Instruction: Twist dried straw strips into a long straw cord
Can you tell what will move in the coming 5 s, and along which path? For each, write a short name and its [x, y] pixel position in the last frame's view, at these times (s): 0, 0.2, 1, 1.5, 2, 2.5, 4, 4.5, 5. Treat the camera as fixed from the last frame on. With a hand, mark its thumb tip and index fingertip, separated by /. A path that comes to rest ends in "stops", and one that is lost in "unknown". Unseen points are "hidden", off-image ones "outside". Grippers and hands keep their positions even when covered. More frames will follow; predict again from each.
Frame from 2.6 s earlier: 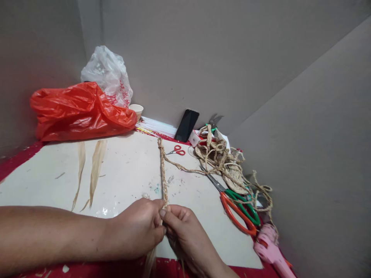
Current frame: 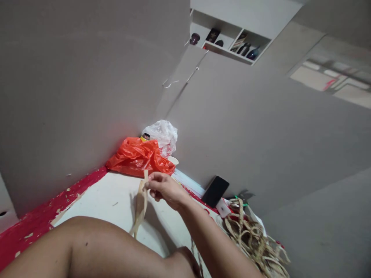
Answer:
braided straw cord: [195, 249] [194, 233] [208, 244] [208, 245] [207, 241] [209, 242] [207, 243] [203, 242] hidden
flat dried straw strip: [141, 202] [215, 240] outside outside outside outside outside outside hidden
thin dried straw strip: hidden hidden hidden hidden hidden hidden hidden outside [171, 191]
left hand: [211, 264]/[211, 257] outside outside outside outside outside outside outside unknown
right hand: [145, 186]/[147, 186] [205, 200]/[202, 199] outside outside outside outside unknown

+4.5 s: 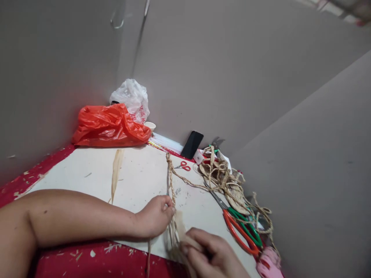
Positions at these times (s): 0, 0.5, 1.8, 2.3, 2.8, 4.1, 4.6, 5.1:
flat dried straw strip: [173, 236] hidden [185, 244] [187, 245] [187, 249] hidden hidden hidden
thin dried straw strip: [182, 232] [141, 153] [141, 177] stops
right hand: [176, 242]/[187, 262] [164, 159]/[157, 166] [183, 211]/[182, 216] [184, 211]/[186, 218] [188, 217]/[181, 214] [173, 219]/[172, 225] [196, 213]/[191, 214] [176, 207]/[175, 222]

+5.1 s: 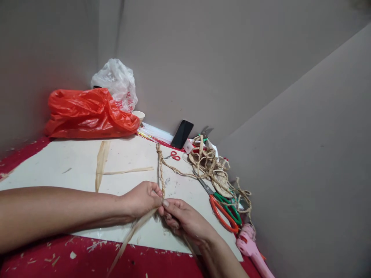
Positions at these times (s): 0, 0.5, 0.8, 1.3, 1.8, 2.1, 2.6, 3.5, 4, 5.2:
left hand: [165, 203]/[162, 199] [172, 200]/[169, 199] [163, 204]/[165, 207] [163, 210]/[164, 211] [166, 202]/[165, 209] [169, 205]/[166, 215] [167, 207]/[166, 220] [165, 209]/[159, 215] [170, 211]/[165, 220] [165, 210]/[163, 221]
right hand: [163, 199]/[163, 215] [169, 200]/[166, 213] [165, 200]/[164, 216] [165, 200]/[169, 224] [167, 203]/[165, 216] [168, 203]/[166, 215] [166, 209]/[164, 221] [158, 220]/[156, 240] [162, 225]/[158, 232] [166, 206]/[170, 228]

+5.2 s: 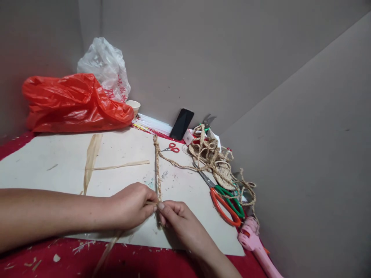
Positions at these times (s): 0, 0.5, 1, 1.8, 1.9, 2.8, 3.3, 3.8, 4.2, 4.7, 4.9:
braided straw cord: [158, 171] [156, 171] [158, 169] [158, 171] [157, 172] [153, 183] [154, 175] [157, 173] stops
thin dried straw strip: [122, 165] [122, 165] [122, 165] [122, 165] [122, 165] [138, 171] [207, 223] [173, 223] [165, 216] [166, 230] [163, 229]
left hand: [156, 207]/[155, 218] [137, 234]/[143, 234] unknown
right hand: [158, 202]/[162, 225] [157, 203]/[166, 228] [162, 203]/[159, 216] [156, 209]/[156, 225] [158, 212]/[162, 230] [139, 149]/[139, 146] [196, 191]/[186, 181] [172, 208]/[171, 213] [164, 209]/[167, 217] [162, 207]/[164, 217] [162, 208]/[164, 216]

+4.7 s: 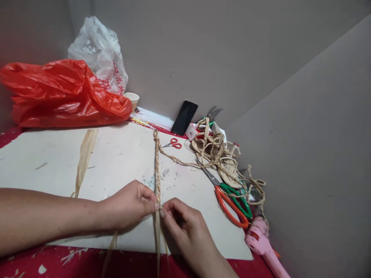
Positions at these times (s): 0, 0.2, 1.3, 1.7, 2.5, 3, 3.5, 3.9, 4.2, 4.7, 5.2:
left hand: [161, 207]/[158, 215] [161, 206]/[160, 217] [164, 211]/[157, 226] [159, 210]/[156, 215] [160, 209]/[156, 205] [156, 206]/[158, 208] [162, 208]/[154, 204] [156, 215]/[160, 211] [151, 223]/[156, 221] [152, 203]/[160, 208] [157, 214]/[155, 230]
right hand: [162, 210]/[163, 220] [162, 210]/[164, 220] [153, 210]/[144, 226] [140, 212]/[132, 225] [154, 206]/[155, 229] [158, 210]/[159, 232] [154, 212]/[152, 231] [153, 209]/[154, 228] [152, 211]/[163, 233] [157, 213]/[155, 226] [159, 215]/[158, 233]

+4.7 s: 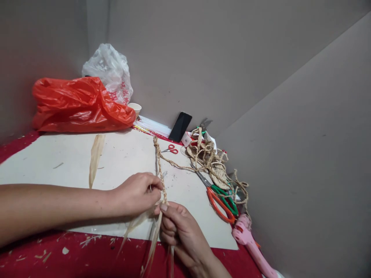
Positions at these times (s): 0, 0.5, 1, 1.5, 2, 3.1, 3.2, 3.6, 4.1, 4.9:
left hand: [158, 196]/[164, 200] [162, 205]/[161, 218] [164, 206]/[163, 221] [162, 207]/[157, 219] [163, 208]/[155, 220] [156, 211]/[154, 220] [155, 213]/[154, 222] [158, 226]/[159, 226] [157, 207]/[161, 208] [162, 212]/[157, 225]
right hand: [162, 204]/[161, 215] [165, 204]/[163, 220] [160, 208]/[160, 223] [163, 210]/[164, 225] [154, 215]/[149, 230] [158, 204]/[163, 227] [158, 204]/[161, 224] [156, 205]/[159, 227] [160, 210]/[158, 219] [160, 214]/[156, 225]

